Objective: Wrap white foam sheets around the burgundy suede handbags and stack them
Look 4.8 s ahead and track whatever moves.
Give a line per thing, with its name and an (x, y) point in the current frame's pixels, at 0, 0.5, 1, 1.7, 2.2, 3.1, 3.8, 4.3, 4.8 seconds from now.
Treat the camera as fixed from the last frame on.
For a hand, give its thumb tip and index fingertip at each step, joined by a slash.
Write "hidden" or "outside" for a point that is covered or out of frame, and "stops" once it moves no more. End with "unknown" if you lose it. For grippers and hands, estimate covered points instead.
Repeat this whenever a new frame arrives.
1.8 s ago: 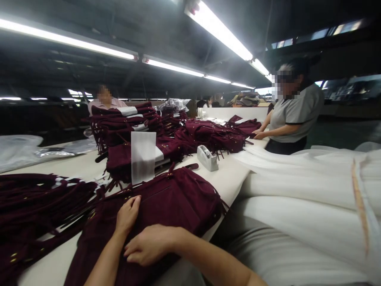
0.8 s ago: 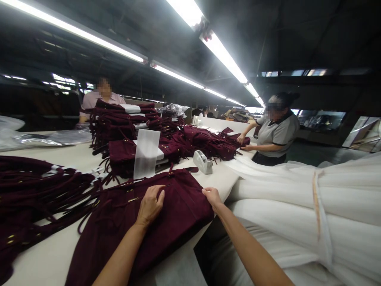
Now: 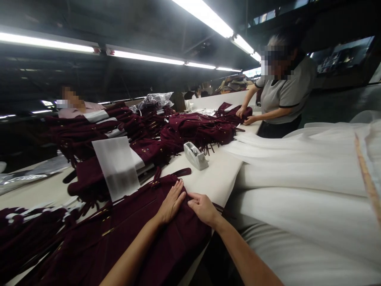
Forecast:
burgundy suede handbag: (140, 234) (133, 250) (126, 262) (126, 254) (129, 255) (134, 249) (132, 252) (138, 255) (144, 253)
white foam strip: (117, 167) (117, 167) (117, 167) (117, 167) (117, 167) (120, 168) (105, 166) (123, 188) (112, 222)
left hand: (183, 194)/(185, 182) (193, 202)/(187, 185) (194, 206)/(186, 185) (180, 201)/(176, 185) (180, 242)/(180, 212) (168, 236)/(174, 211) (171, 249)/(174, 215) (163, 241)/(166, 214) (117, 245)/(115, 250)
right hand: (187, 203)/(183, 194) (207, 221)/(208, 218) (206, 225)/(208, 241) (191, 207)/(200, 205) (194, 214)/(201, 202) (117, 190)/(123, 184) (109, 192)/(115, 188) (116, 207)/(120, 200) unknown

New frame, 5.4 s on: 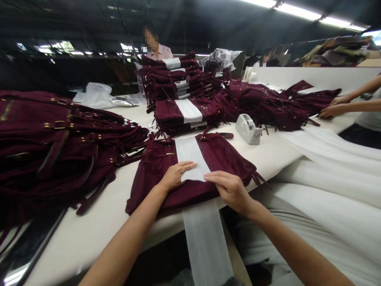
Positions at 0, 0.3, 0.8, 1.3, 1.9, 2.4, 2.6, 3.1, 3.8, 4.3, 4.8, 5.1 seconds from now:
white foam strip: (192, 159) (192, 160) (187, 171) (188, 168) (187, 166) (190, 163) (191, 164) (192, 165) (191, 167) (193, 168) (193, 165) (191, 165)
left hand: (189, 176)/(197, 165) (188, 177)/(201, 169) (195, 178)/(200, 172) (190, 185)/(197, 179) (183, 185)/(187, 196) (189, 171)/(184, 172) (187, 166)/(186, 170) (185, 162)/(185, 166) (181, 159)/(182, 162) stops
right hand: (215, 182)/(201, 179) (229, 228)/(212, 223) (201, 177)/(199, 178) (194, 165)/(200, 173) (194, 157)/(199, 163) (192, 156)/(196, 159) (194, 154)/(196, 158) (193, 154)/(195, 154) (199, 159)/(197, 158) (202, 160)/(201, 160) (205, 155)/(204, 157) (186, 161)/(184, 157)

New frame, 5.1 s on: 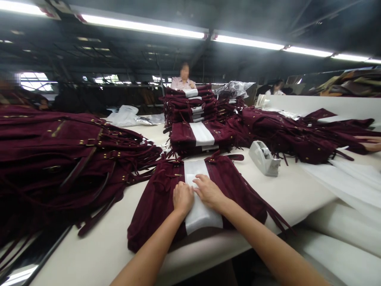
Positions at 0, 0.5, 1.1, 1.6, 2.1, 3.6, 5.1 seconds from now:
left hand: (190, 188)/(189, 190) (187, 187)/(186, 190) (199, 187)/(200, 179) (204, 193)/(199, 182) stops
right hand: (196, 190)/(194, 184) (193, 195)/(194, 183) (200, 196)/(196, 179) (254, 147)/(251, 147) (268, 152)/(271, 156) (201, 174)/(201, 173) (271, 153)/(274, 158)

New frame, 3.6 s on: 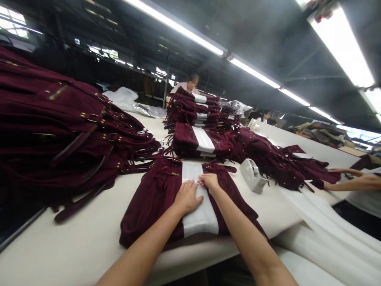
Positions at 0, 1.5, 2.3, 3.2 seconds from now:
right hand: (198, 177)/(199, 177) (260, 172)/(262, 177) unknown

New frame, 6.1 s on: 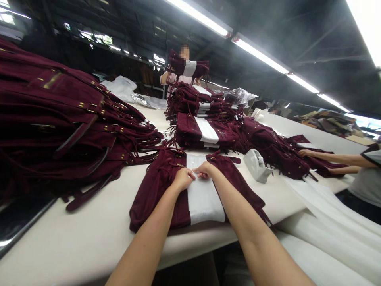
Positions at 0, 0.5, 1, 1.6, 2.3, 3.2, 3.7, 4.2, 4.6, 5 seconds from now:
piece of clear tape: hidden hidden hidden hidden hidden hidden hidden hidden (261, 164) (199, 168)
left hand: (191, 180)/(196, 180) (190, 181)/(195, 180) (189, 181)/(195, 180) (189, 181)/(194, 180) (190, 180)/(194, 180) (193, 178)/(193, 171) (194, 178)/(194, 174) stops

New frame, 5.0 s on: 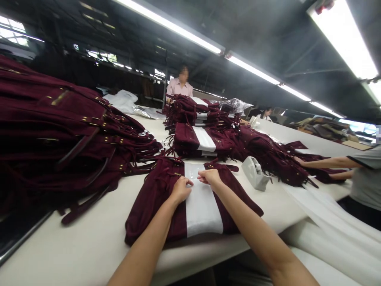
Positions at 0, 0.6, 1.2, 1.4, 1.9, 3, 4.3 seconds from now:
burgundy suede handbag: (196, 200) (196, 200) (196, 200) (196, 200) (194, 200) (202, 210) (227, 223)
white foam strip: (201, 200) (201, 200) (201, 200) (201, 200) (200, 198) (202, 208) (206, 230)
piece of clear tape: (196, 176) (194, 182) (191, 182) (193, 181) (200, 179) (200, 187) hidden
left hand: (188, 190)/(193, 186) (187, 190)/(193, 187) (189, 190)/(194, 187) (188, 190)/(193, 187) (180, 182)/(181, 175) (156, 207)/(150, 195) unknown
right hand: (197, 173)/(199, 174) (197, 180)/(197, 179) (199, 188)/(196, 179) (194, 184)/(194, 176) (234, 187)/(240, 189) (239, 200)/(242, 211) (155, 176)/(157, 173)

